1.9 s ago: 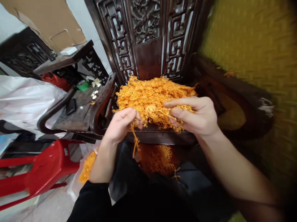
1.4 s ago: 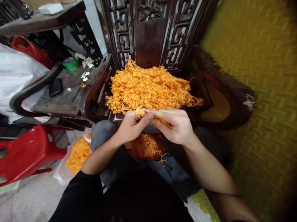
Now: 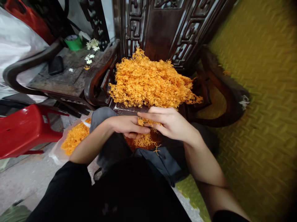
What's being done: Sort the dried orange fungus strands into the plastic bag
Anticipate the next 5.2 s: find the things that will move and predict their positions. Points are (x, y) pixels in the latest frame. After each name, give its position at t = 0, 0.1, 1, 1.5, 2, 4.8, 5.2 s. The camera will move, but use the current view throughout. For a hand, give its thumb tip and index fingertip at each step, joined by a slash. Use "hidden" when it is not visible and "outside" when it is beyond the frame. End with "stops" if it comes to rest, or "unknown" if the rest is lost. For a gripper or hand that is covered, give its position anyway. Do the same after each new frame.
orange fungus sprig: (143, 123) (144, 121) (148, 119) (144, 131) hidden hidden hidden
handful of orange fungus pieces: (155, 123) (156, 121) (162, 111) (164, 107) (130, 119) hidden hidden
tangled clump of orange fungus: hidden hidden hidden hidden hidden (179, 7) (171, 50)
left hand: (151, 131)/(138, 141) (151, 130)/(137, 140) (157, 123)/(138, 130) (141, 136)/(143, 133) (139, 125)/(137, 114) (148, 74)/(128, 37) (170, 61)/(166, 44)
right hand: (149, 122)/(137, 114) (149, 122)/(138, 111) (150, 117)/(145, 115) (166, 97)/(163, 99) (132, 111)/(124, 114) outside (169, 66)/(173, 53)

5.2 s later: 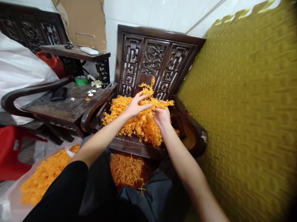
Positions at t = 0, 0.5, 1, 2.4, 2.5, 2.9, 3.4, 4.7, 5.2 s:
tangled clump of orange fungus: (153, 99) (142, 97) (134, 104) hidden hidden hidden hidden hidden hidden
branched orange fungus strand: hidden hidden hidden (148, 107) (148, 107) (144, 111) (144, 112) (144, 115) (140, 116)
left hand: (152, 105)/(150, 95) (143, 105)/(140, 92) (130, 96)/(125, 88) (142, 110)/(141, 96) (146, 113)/(145, 100) (148, 107)/(145, 107) (145, 102)/(141, 102) (147, 109)/(147, 109) (142, 105)/(140, 105)
right hand: (152, 107)/(155, 100) (157, 105)/(160, 96) (146, 112)/(144, 108) (159, 103)/(158, 98) (154, 106)/(155, 99) (156, 104)/(154, 97) (148, 109)/(149, 102) (152, 107)/(153, 109) (162, 103)/(165, 105)

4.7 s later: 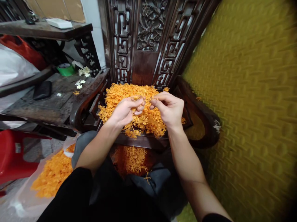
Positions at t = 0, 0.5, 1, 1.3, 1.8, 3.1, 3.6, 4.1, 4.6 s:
branched orange fungus strand: (141, 110) (136, 112) (141, 106) (142, 114) (139, 114) (117, 121) (129, 117) (134, 109) (131, 112)
left hand: (144, 102)/(144, 102) (136, 100)/(133, 100) (148, 103)/(147, 102) (149, 111)/(145, 112) (145, 114)/(141, 118) (123, 88)/(115, 84) (132, 88)/(123, 85) (141, 104)/(138, 90) (140, 104)/(133, 88)
right hand: (150, 99)/(152, 101) (164, 91)/(168, 93) (157, 95)/(155, 93) (170, 85)/(167, 97) (148, 101)/(148, 99) (175, 89)/(172, 96) (126, 110)/(131, 116) (138, 109)/(141, 114) (137, 106)/(136, 106)

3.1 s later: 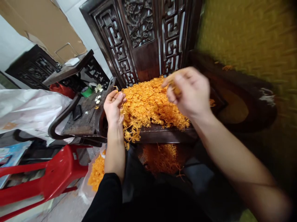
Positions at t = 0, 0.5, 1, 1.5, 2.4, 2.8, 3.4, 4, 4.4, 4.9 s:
branched orange fungus strand: (129, 123) (138, 117) (141, 108) (140, 112) (143, 130) (119, 216) outside (138, 106) (142, 115) (145, 113)
left hand: (125, 93)/(118, 91) (130, 90)/(123, 90) (144, 102)/(140, 89) (145, 101)/(136, 89) unknown
right hand: (171, 76)/(173, 83) (133, 112)/(141, 115) (144, 107)/(149, 111) (144, 104)/(144, 104) (141, 117)/(159, 120) (176, 174)/(152, 161) outside (142, 109)/(144, 101) (149, 106)/(151, 111) (144, 110)/(151, 119)

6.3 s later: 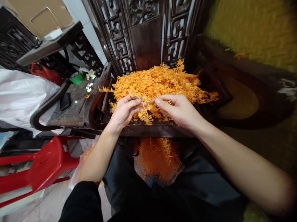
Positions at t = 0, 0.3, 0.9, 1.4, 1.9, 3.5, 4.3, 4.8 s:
branched orange fungus strand: (145, 108) (145, 107) (141, 114) (142, 112) (135, 105) (122, 108) (129, 104) (97, 98)
left hand: (142, 101)/(138, 100) (147, 105)/(143, 102) (150, 109)/(146, 106) (149, 110)/(147, 100) (142, 102)/(135, 95) (139, 107)/(135, 107) (148, 103)/(141, 104) (120, 92)/(117, 94)
right hand: (153, 101)/(151, 105) (146, 109)/(146, 100) (150, 111)/(148, 96) (150, 110)/(149, 110) (162, 94)/(162, 93) (164, 99)/(168, 100) (143, 110)/(145, 113) (142, 134)/(143, 137)

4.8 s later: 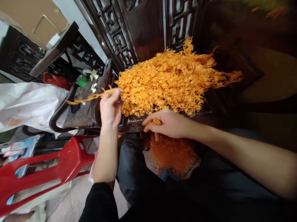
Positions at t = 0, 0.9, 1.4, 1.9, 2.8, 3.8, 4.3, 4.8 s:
branched orange fungus strand: (97, 96) (156, 107) hidden hidden hidden hidden hidden hidden
orange fungus sprig with tufts: hidden hidden (144, 102) (147, 112) (114, 119) (139, 124) (153, 121) (128, 126)
left hand: (120, 87)/(117, 89) (152, 109)/(153, 101) (140, 95)/(137, 95) (152, 99)/(146, 102) (135, 96)/(131, 94) (155, 102)/(155, 101) (164, 100)/(159, 101) (137, 91)/(133, 93)
right hand: (148, 129)/(149, 132) (154, 102)/(160, 105) (150, 112)/(155, 110) (155, 103)/(154, 90) (187, 53)/(188, 66) (160, 90)/(164, 92) (157, 98)/(159, 103) unknown

